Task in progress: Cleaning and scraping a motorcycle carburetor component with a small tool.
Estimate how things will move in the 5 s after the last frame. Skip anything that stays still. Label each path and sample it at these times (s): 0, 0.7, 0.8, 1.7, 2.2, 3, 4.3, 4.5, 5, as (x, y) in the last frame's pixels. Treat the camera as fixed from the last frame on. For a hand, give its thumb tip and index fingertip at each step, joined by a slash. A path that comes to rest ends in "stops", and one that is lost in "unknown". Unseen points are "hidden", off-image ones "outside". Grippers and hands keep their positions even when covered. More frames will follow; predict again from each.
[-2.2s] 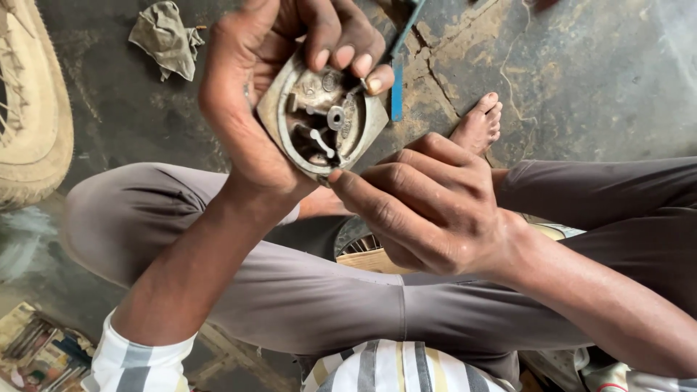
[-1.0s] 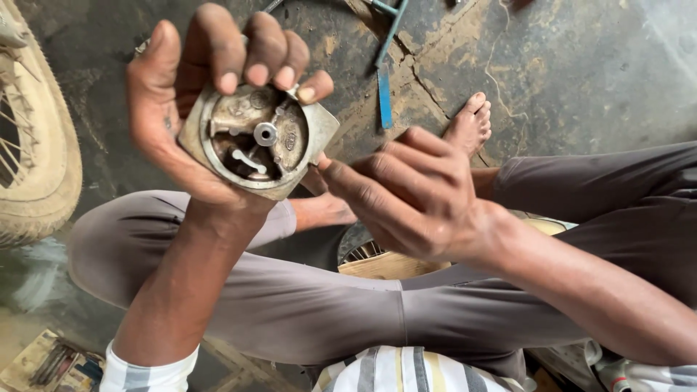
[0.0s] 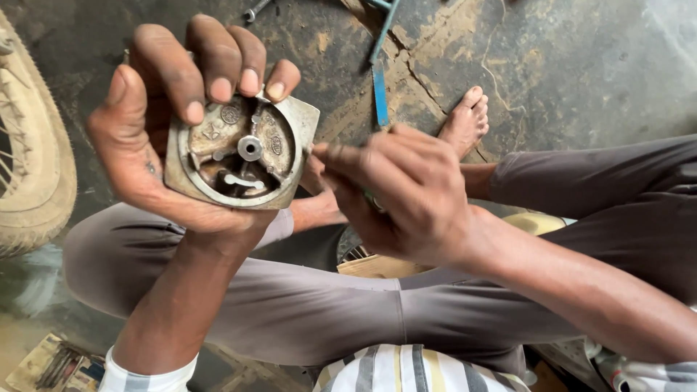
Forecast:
metal carburetor float bowl: (242, 148) (259, 159) (282, 175) (266, 176) (282, 190) (266, 178) (271, 183) (277, 182) (283, 185)
small green-handled scraping tool: (368, 194) (377, 185) (376, 175) (374, 188) (368, 189) (370, 186) (376, 186) (381, 183) (387, 176)
left hand: (133, 72)/(203, 132) (159, 127)/(213, 161) (185, 144)/(224, 164) (178, 186)/(220, 192) (197, 212)/(228, 208) (194, 185)/(218, 197) (190, 203)/(220, 207) (190, 204)/(219, 205) (196, 205)/(223, 206)
right hand: (328, 174)/(324, 150) (348, 169)/(348, 170) (342, 161)/(342, 159) (344, 172)/(346, 166) (340, 172)/(344, 179) (343, 176)/(347, 164) (347, 169)/(345, 156) (349, 163)/(353, 162) (348, 155)/(357, 158)

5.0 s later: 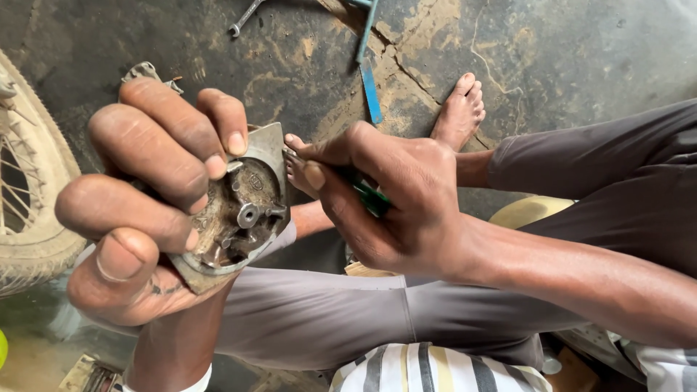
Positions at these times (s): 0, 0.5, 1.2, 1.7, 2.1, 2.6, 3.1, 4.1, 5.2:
metal carburetor float bowl: (231, 209) (230, 205) (229, 199) (228, 198) (223, 189) (223, 202) (238, 206) (246, 197) (244, 131)
small green-handled scraping tool: (353, 183) (353, 181) (349, 182) (350, 183) (346, 172) hidden hidden (341, 160) (345, 144)
left hand: (125, 245)/(178, 234) (123, 240)/(175, 230) (108, 224)/(167, 225) (104, 204)/(161, 219) (97, 172)/(162, 206) (97, 185)/(165, 220) (134, 166)/(190, 211) (102, 95)/(203, 187) (112, 84)/(235, 70)
right hand: (310, 166)/(321, 168) (315, 161)/(328, 177) (312, 173)/(310, 158) (312, 167)/(314, 171) (310, 163)/(314, 153) (309, 181)/(300, 145) (311, 188)/(284, 152) (309, 169)/(296, 143) (319, 156)/(320, 122)

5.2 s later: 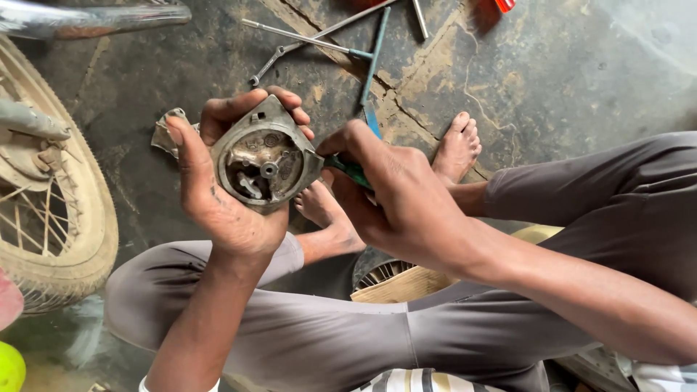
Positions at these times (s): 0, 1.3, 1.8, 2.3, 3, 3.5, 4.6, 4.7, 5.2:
metal carburetor float bowl: (265, 160) (263, 169) (272, 172) (275, 180) (283, 182) (278, 188) (270, 203) (265, 208) (274, 201)
small green-handled scraping tool: (348, 170) hidden hidden hidden hidden hidden hidden (381, 159) (369, 151)
left hand: (165, 125)/(259, 112) (198, 123)/(261, 122) (214, 120)/(280, 125) (224, 124)/(286, 126) (237, 119)/(300, 131) (229, 115)/(296, 128) (323, 243)/(251, 121) (341, 261)/(249, 153) (272, 146)/(323, 150)
right hand: (326, 180)/(327, 152) (347, 178)/(324, 140) (348, 167)/(308, 129) (359, 179)/(310, 144) (348, 166)/(305, 142) (362, 174)/(302, 144) (365, 172)/(318, 151) (361, 180)/(313, 157) (379, 189)/(315, 153)

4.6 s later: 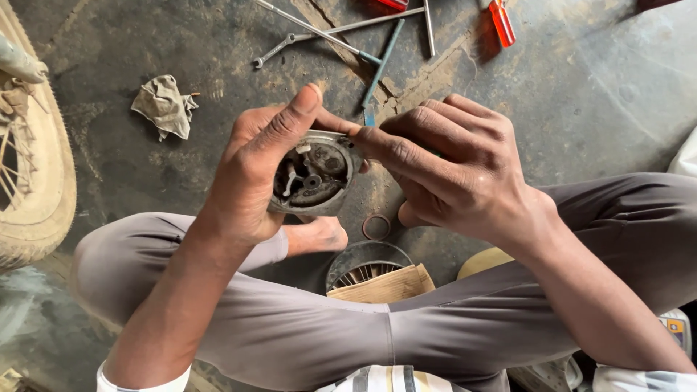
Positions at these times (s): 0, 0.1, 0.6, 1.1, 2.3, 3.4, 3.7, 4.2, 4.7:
metal carburetor float bowl: (313, 174) (307, 177) (305, 177) (312, 180) (317, 181) (314, 183) (317, 185) (324, 188) (317, 173)
small green-handled scraping tool: hidden (414, 150) (405, 141) hidden (399, 148) (397, 149) (394, 150) (400, 142) (406, 133)
left hand: (352, 223)/(318, 87) (359, 247)/(329, 111) (323, 118)/(355, 136) (349, 256)/(341, 97) (346, 246)/(347, 101) (333, 140)/(361, 157) (331, 127)/(356, 165) (322, 113)/(348, 159) (359, 233)/(332, 81)
right hand: (391, 163)/(358, 133) (386, 170)/(354, 138) (403, 181)/(357, 134) (395, 164)/(356, 143) (388, 195)/(357, 146) (396, 191)/(354, 144) (392, 198)/(352, 148) (366, 169)/(337, 143) (394, 167)/(355, 132)

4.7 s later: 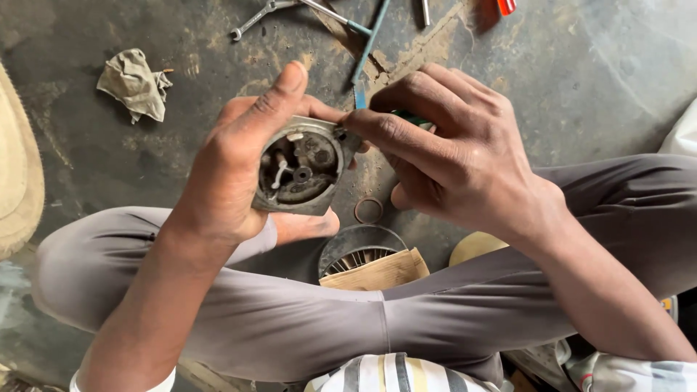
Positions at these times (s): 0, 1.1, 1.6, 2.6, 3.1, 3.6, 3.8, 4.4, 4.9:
small green-handled scraping tool: (401, 117) (395, 113) (382, 120) hidden hidden hidden hidden hidden hidden
left hand: (349, 227)/(314, 56) (294, 81)/(340, 130) (302, 100)/(340, 141) (328, 100)/(310, 157) (298, 94)/(344, 123) (282, 68)/(353, 108) (277, 80)/(351, 114) (299, 103)/(347, 133) (302, 102)/(348, 134)
right hand: (386, 154)/(343, 116) (402, 159)/(351, 111) (393, 174)/(341, 120) (350, 159)/(327, 145) (384, 134)/(364, 107) (369, 123)/(358, 95) (385, 131)/(353, 103) (386, 136)/(356, 125) (384, 138)/(358, 125)

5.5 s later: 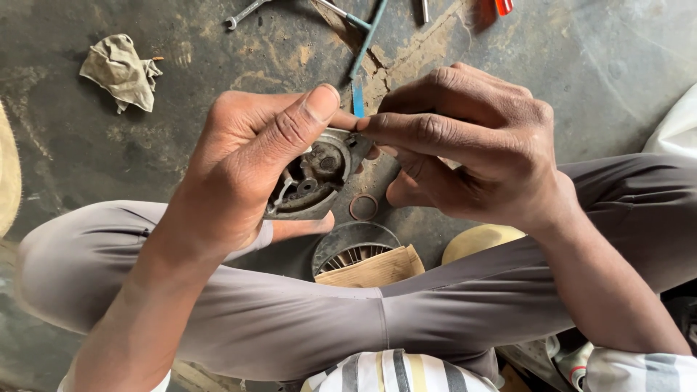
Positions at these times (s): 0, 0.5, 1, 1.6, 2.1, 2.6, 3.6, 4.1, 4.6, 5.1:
metal carburetor float bowl: (313, 174) (313, 173) (306, 162) (312, 167) (320, 163) (311, 170) (313, 169) (316, 166) (319, 170) (328, 170)
small green-handled scraping tool: hidden (400, 132) (398, 114) (394, 126) (392, 128) (398, 125) hidden hidden (393, 125) (396, 132)
left hand: (318, 95)/(360, 134) (319, 103)/(357, 142) (305, 77)/(351, 142) (316, 85)/(349, 135) (395, 182)/(357, 122) (318, 89)/(353, 135) (331, 103)/(336, 140) (349, 119)/(350, 132) (334, 100)/(349, 143) (316, 72)/(338, 137)
right hand: (396, 136)/(366, 120) (375, 197)/(363, 138) (396, 177)/(362, 113) (388, 144)/(359, 130) (389, 162)/(359, 128) (404, 156)/(357, 131) (378, 142)/(356, 130) (406, 157)/(371, 114) (416, 172)/(356, 131) (381, 149)/(344, 118)

